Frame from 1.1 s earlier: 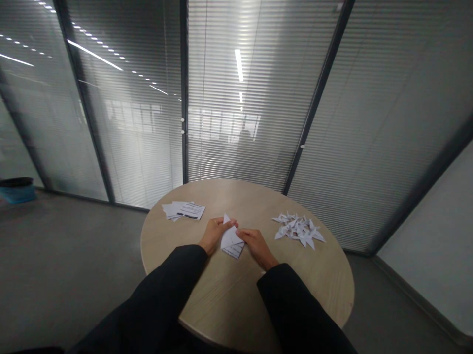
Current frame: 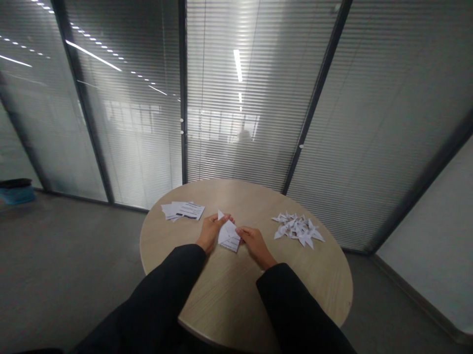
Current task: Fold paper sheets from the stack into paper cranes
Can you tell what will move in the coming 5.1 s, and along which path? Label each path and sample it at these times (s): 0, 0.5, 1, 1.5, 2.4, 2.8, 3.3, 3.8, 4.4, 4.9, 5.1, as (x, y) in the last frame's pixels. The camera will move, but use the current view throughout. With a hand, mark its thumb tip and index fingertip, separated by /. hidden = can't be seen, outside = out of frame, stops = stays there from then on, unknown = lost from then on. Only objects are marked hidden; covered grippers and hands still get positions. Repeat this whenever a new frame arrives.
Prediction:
partly folded printed white paper: (228, 234) (233, 234) (240, 231) (242, 231) (237, 232) (231, 225) (229, 225) (230, 221) (230, 217) (234, 218) (234, 217)
left hand: (230, 216)/(230, 218) (228, 215)/(229, 218) (235, 230)/(231, 211) (239, 232)/(240, 220) (238, 232)/(237, 232) (234, 227)/(234, 225) (230, 225)/(233, 221) (227, 223)/(230, 219) (224, 218)/(229, 215) (228, 216)/(234, 216) (234, 220)/(237, 216)
right hand: (236, 229)/(233, 237) (243, 228)/(244, 238) (248, 221)/(246, 227) (248, 221)/(244, 225) (249, 223)/(245, 215) (239, 240)/(227, 224) (235, 235)/(227, 232) (238, 232)/(231, 230) (230, 237)/(226, 236) (241, 225)/(241, 228) (242, 225)/(243, 227)

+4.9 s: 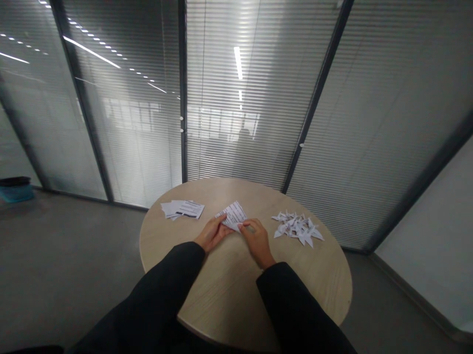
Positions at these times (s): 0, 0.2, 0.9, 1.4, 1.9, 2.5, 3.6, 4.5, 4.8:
left hand: (228, 215)/(234, 215) (234, 219)/(238, 215) (238, 226)/(239, 220) (236, 224)/(234, 215) (237, 226)/(234, 218) (234, 220)/(234, 218) (232, 218)/(233, 218) (228, 214)/(231, 216) (226, 212)/(232, 216)

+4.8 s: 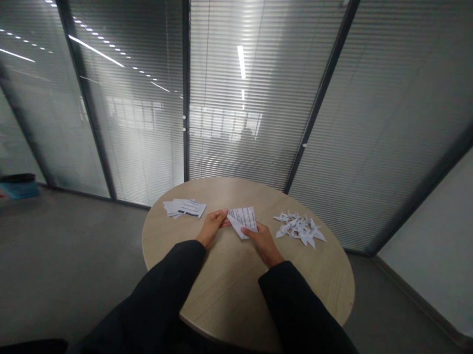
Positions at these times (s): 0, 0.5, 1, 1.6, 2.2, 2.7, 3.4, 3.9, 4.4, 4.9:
left hand: (229, 211)/(235, 215) (228, 209)/(234, 214) (234, 216)/(234, 216) (228, 211)/(230, 213) (237, 219)/(239, 219) (237, 220)/(238, 220) (238, 223)/(238, 221) (238, 222)/(239, 221) (239, 225)/(235, 227) (241, 228)/(236, 232)

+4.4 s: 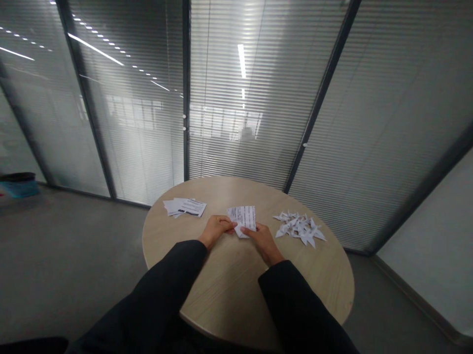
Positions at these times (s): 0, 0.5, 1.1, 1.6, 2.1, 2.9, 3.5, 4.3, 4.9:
partly folded printed white paper: (242, 219) (244, 220) (246, 218) (242, 222) (240, 223) (236, 226) (239, 223) (236, 228) (233, 230)
left hand: (239, 224)/(235, 226) (241, 227)/(236, 231) (243, 229)/(238, 233) (237, 220)/(234, 222) (232, 215)/(231, 217) (225, 209)/(224, 215) (232, 212)/(233, 217) stops
right hand: (241, 228)/(241, 223) (241, 228)/(240, 224) (242, 226)/(241, 224) (239, 230)/(238, 227) (237, 232)/(237, 228) (235, 235)/(234, 233) (237, 232)/(236, 229) (245, 223)/(241, 215) (241, 229)/(235, 218)

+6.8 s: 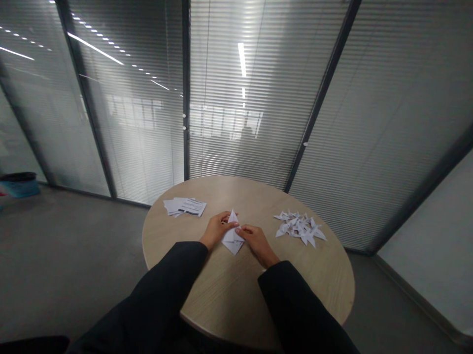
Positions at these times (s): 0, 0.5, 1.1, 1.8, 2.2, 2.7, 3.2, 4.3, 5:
partly folded printed white paper: (233, 235) (234, 236) (233, 235) (233, 237) (233, 238) (236, 242) (236, 242) (235, 246) (233, 247)
left hand: (239, 225)/(238, 216) (240, 225)/(238, 217) (239, 223)/(238, 216) (238, 219)/(236, 219) (237, 217)/(236, 218) (239, 220)/(238, 218) (238, 218)/(237, 220) (239, 220)/(235, 224) (233, 214)/(233, 227)

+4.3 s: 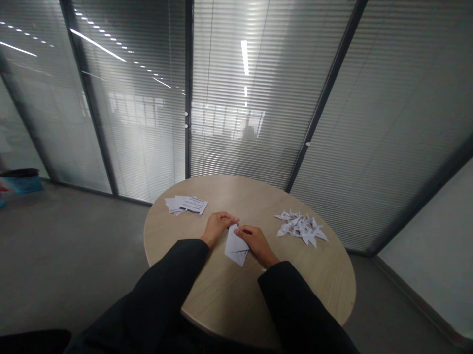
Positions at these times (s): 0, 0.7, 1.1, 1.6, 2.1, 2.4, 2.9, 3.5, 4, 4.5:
partly folded printed white paper: (236, 245) (234, 245) (235, 245) (233, 246) (234, 243) (234, 242) (234, 240) (235, 237) (233, 233) (230, 230)

